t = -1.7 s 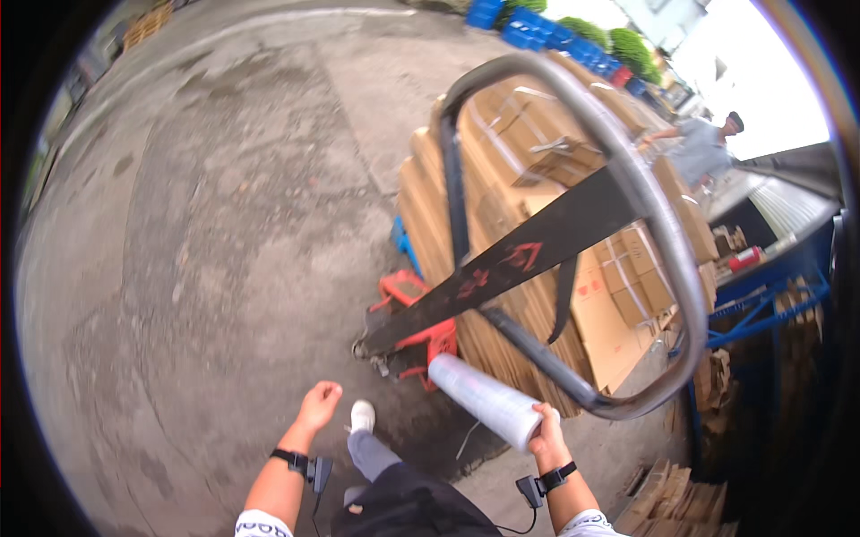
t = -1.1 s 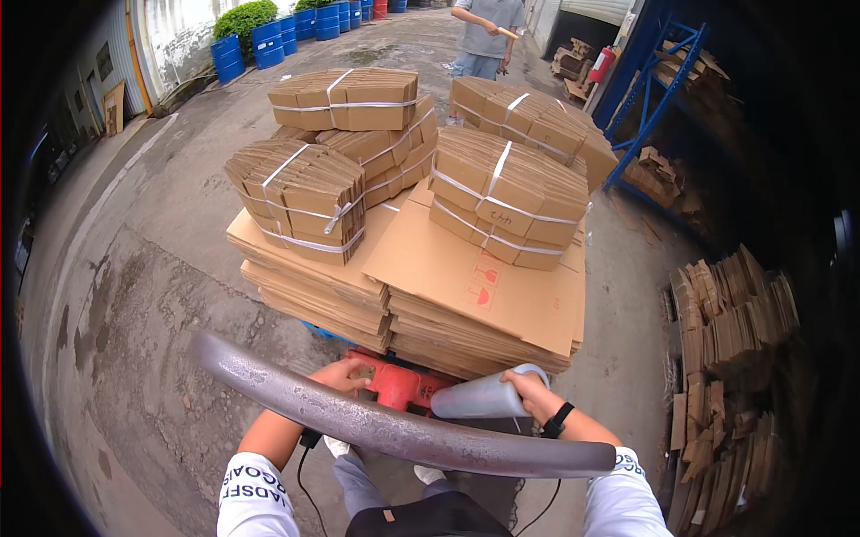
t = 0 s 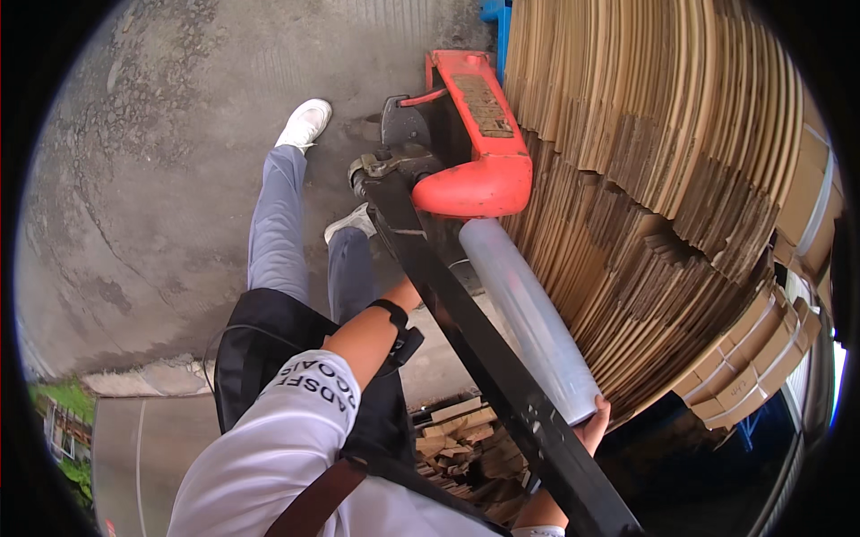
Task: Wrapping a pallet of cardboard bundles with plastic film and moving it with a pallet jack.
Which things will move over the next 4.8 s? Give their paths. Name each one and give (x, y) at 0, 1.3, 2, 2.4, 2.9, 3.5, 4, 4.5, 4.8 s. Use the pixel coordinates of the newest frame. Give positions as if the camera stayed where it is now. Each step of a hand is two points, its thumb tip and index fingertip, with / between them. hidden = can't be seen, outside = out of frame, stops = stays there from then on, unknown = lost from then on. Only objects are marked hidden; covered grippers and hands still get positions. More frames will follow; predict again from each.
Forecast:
roll of clear stretch film: (529, 320) (582, 348) (611, 339) (604, 329) (607, 342) (623, 328) (647, 213) (603, 185) (565, 183)
left hand: (428, 257)/(427, 254) (565, 265)/(575, 223) (577, 211)/(563, 197) (594, 187)/(581, 197) (533, 283)/(533, 256) (582, 194)/(564, 189) (538, 85)/(534, 92) (521, 77)/(512, 81) (479, 86)/(467, 101)
right hand: (598, 398)/(583, 381) (624, 493)/(622, 480) (625, 528)/(620, 517) (619, 525)/(617, 521) (640, 518)/(637, 508) (652, 511)/(651, 487) (740, 402)/(757, 374) (693, 248)/(714, 282) (680, 274)/(695, 271)

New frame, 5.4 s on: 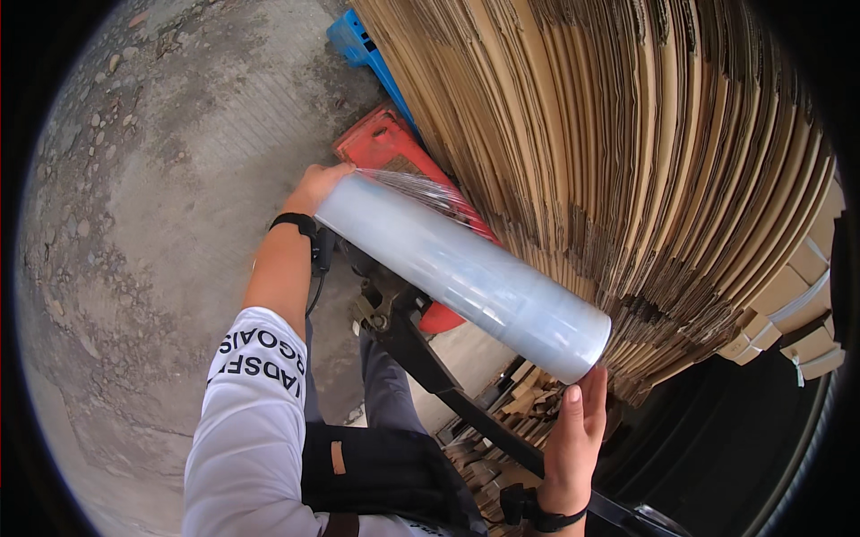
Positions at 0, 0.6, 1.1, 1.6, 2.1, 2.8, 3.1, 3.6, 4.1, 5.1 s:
roll of clear stretch film: (464, 271) (531, 244) (493, 225) outside hidden hidden hidden outside (729, 39) (731, 98)
left hand: (352, 164)/(344, 180) (351, 140)/(366, 151) (336, 46)/(299, 101) outside unknown
right hand: (576, 391)/(602, 366) (741, 336)/(712, 317) (793, 419)/(722, 394) unknown

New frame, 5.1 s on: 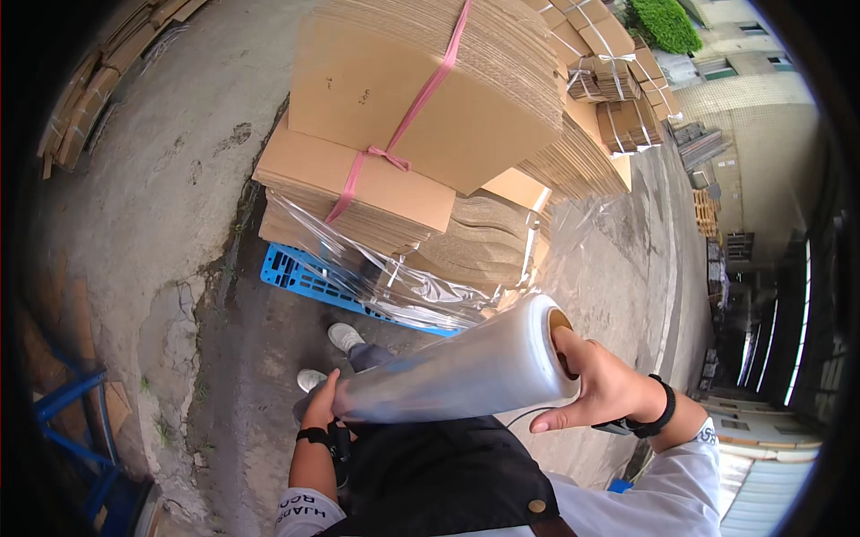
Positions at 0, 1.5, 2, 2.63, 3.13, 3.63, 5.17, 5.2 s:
roll of clear stretch film: (457, 375) (387, 119) (394, 137) (290, 164) (236, 71) (280, 40) outside outside
left hand: (336, 369)/(347, 382) (292, 105)/(428, 75) (317, 72)/(353, 48) outside outside outside outside outside
right hand: (537, 426)/(548, 369) (287, 109)/(310, 110) (351, 327)/(321, 330) (235, 284)/(249, 265) (175, 255)/(203, 241) (146, 174)/(184, 172) outside outside

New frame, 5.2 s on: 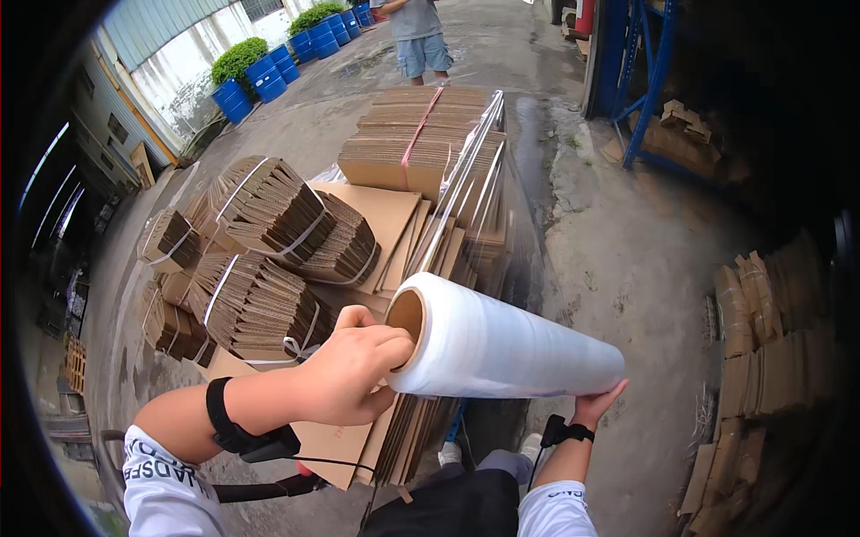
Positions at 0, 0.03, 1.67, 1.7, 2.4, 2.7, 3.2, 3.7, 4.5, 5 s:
roll of clear stretch film: (500, 349) (501, 351) (337, 523) (337, 518) (292, 463) (270, 446) (257, 419) (174, 423) (205, 425) (179, 377)
left hand: (402, 404)/(396, 373) (402, 413)/(394, 377) outside outside (204, 497)/(208, 481) (176, 461)/(185, 460) (170, 448)/(168, 422) (161, 398)/(163, 395) (118, 384)/(128, 382) (97, 367)/(107, 359)
right hand: (624, 384)/(604, 364) (626, 389)/(607, 368) outside/(453, 530) outside/(445, 522) (398, 511)/(386, 492) (379, 478)/(367, 462) (311, 477)/(315, 472) (235, 448)/(255, 447) (238, 465)/(253, 444) (220, 424)/(232, 412)

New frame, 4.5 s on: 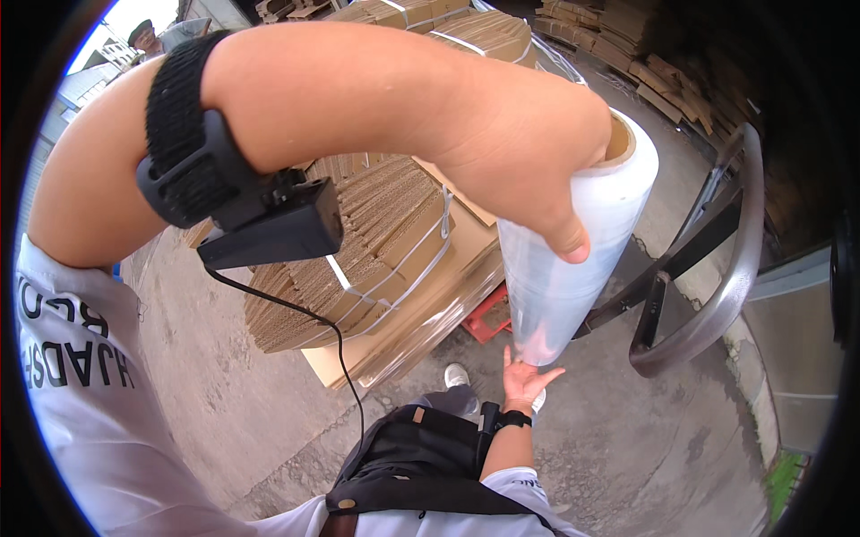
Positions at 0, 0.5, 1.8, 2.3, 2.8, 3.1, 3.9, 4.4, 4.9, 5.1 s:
roll of clear stretch film: (564, 248) (468, 296) (289, 368) (251, 366) (213, 305) (206, 294) (188, 262) (196, 283) (222, 247) (212, 239)
left hand: (553, 241)/(547, 193) (417, 471)/(415, 371) (136, 383)/(154, 362) (140, 303)/(140, 311) (150, 261)/(160, 250) (151, 267)/(152, 261) (145, 246)/(147, 245) (122, 235)/(144, 216) (154, 185)/(172, 180) (153, 180)/(159, 176)
right hand: (567, 370)/(543, 338) (497, 393)/(483, 370) (347, 447)/(357, 416) (307, 450)/(329, 431) (244, 338)/(268, 344) (238, 276)/(268, 285) (240, 275)/(275, 278) (227, 342)/(256, 343) (217, 351)/(245, 341) (226, 343)/(252, 330)

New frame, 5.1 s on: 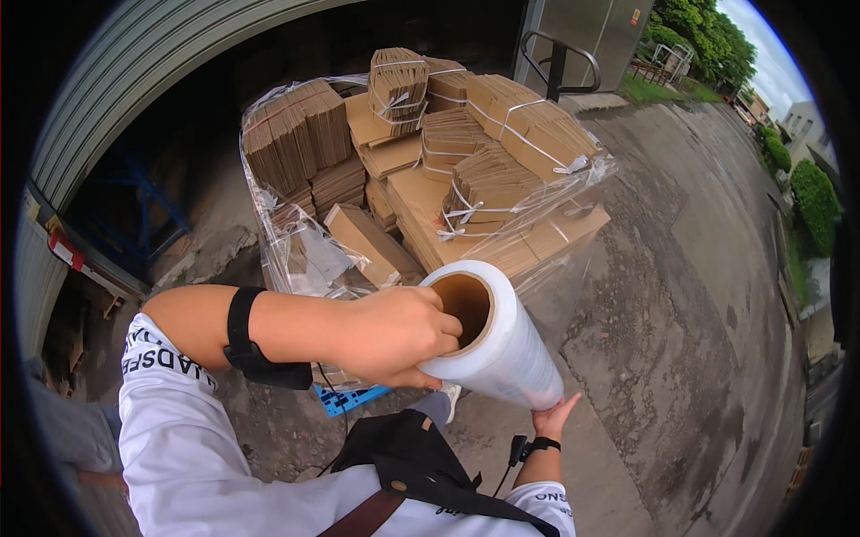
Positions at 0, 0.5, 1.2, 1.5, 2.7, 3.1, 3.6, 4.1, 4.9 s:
roll of clear stretch film: (500, 346) (435, 299) (405, 298) (318, 273) (287, 147) (321, 100) (345, 175) (345, 154) (334, 179)
left hand: (433, 380)/(436, 351) (394, 377)/(371, 284) (237, 234)/(262, 216) (177, 244)/(205, 200) (196, 121)/(233, 90) (239, 76)/(271, 52) (309, 115)/(322, 106) (311, 105)/(323, 96) (162, 158)/(185, 159)
right hand: (582, 397)/(553, 384) (457, 412)/(433, 395) (409, 369)/(405, 353) (341, 396)/(340, 371) (281, 259)/(293, 250) (326, 216)/(335, 207) (324, 265)/(322, 265) (323, 228)/(325, 237) (186, 328)/(205, 318)

